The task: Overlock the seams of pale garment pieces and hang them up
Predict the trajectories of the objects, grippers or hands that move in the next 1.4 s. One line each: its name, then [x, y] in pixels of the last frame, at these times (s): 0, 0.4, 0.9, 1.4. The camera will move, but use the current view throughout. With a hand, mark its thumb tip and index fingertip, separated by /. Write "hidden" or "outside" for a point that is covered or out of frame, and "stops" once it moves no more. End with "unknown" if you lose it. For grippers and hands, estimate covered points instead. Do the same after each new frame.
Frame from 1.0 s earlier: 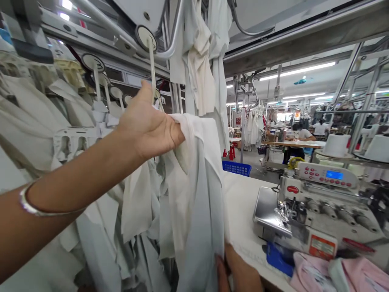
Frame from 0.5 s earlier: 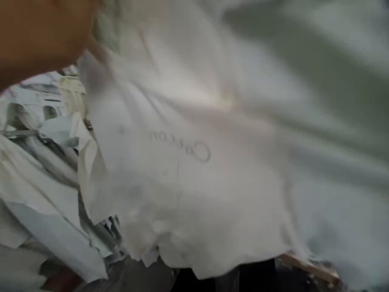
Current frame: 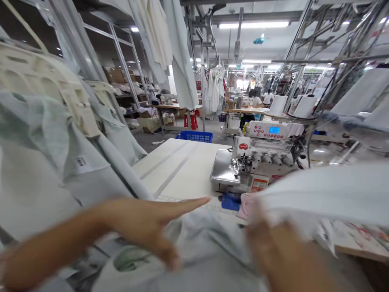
pale green and white garment: [225, 247] [243, 228] [236, 224] [225, 224]
left hand: [195, 263]/[217, 196] [243, 224]/[246, 210] [228, 204]/[228, 203] [226, 202]/[214, 204]
right hand: [228, 250]/[228, 267] [257, 219]/[245, 208] [248, 206]/[251, 210] [236, 225]/[246, 224]

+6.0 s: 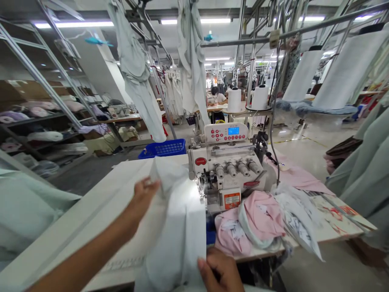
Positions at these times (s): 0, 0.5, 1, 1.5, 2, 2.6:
pale green and white garment: [176, 231] [165, 241] [167, 228] [184, 242] [186, 247] [187, 249]
left hand: [159, 176]/[156, 178] [144, 181]/[139, 177] [153, 141]/[147, 127] [203, 201]/[203, 207] [204, 209]/[206, 207] [201, 204]/[202, 209]

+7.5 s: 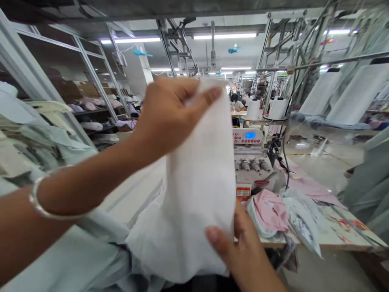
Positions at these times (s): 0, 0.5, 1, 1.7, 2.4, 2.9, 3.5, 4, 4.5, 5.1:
pale green and white garment: [191, 199] [185, 246] [180, 282] [181, 262] [182, 261] [187, 259] [188, 228] [205, 224] [209, 222] [192, 211]

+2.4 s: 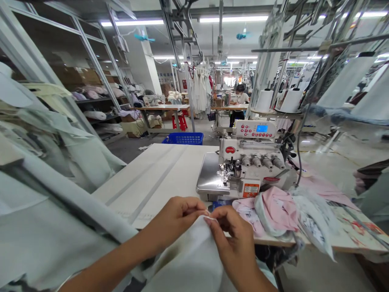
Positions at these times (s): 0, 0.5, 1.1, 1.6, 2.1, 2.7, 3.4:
pale green and white garment: [191, 260] [197, 259] [195, 224] [213, 220] [218, 218] [198, 206] [201, 199]
left hand: [210, 210]/[209, 220] [212, 213]/[212, 221] [213, 166]/[214, 169] [218, 196]/[223, 183] [231, 194]/[225, 179] [194, 176]/[186, 168] [250, 209]/[251, 214]
right hand: [210, 217]/[210, 222] [213, 213]/[216, 223] [218, 216]/[216, 232] [215, 232]/[211, 252] [224, 216]/[218, 232] [215, 236]/[209, 241] [222, 237]/[211, 233]

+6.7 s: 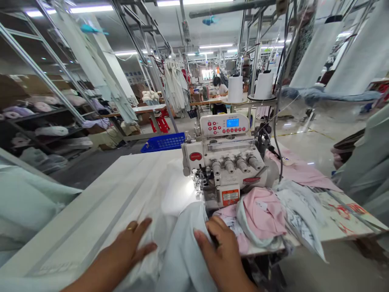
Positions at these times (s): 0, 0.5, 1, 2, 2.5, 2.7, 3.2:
pale green and white garment: [170, 239] [166, 233] [181, 247] [184, 242] stops
left hand: [150, 231]/[150, 215] [182, 186]/[185, 179] [195, 198]/[195, 199] [198, 203]/[198, 207] [198, 203]/[198, 207] [197, 205]/[198, 202] [199, 204]/[200, 207]

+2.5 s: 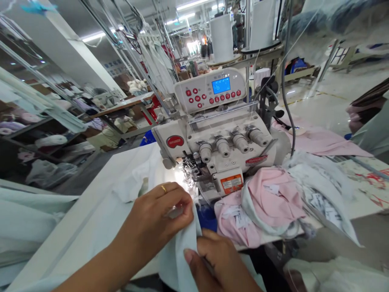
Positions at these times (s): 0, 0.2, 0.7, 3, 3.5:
pale green and white garment: [173, 255] [173, 257] [172, 255] [138, 226] [129, 219]
left hand: [187, 201]/[189, 206] [186, 203]/[188, 199] [189, 203]/[190, 205] [95, 158]/[95, 164] [42, 104]/[62, 100]

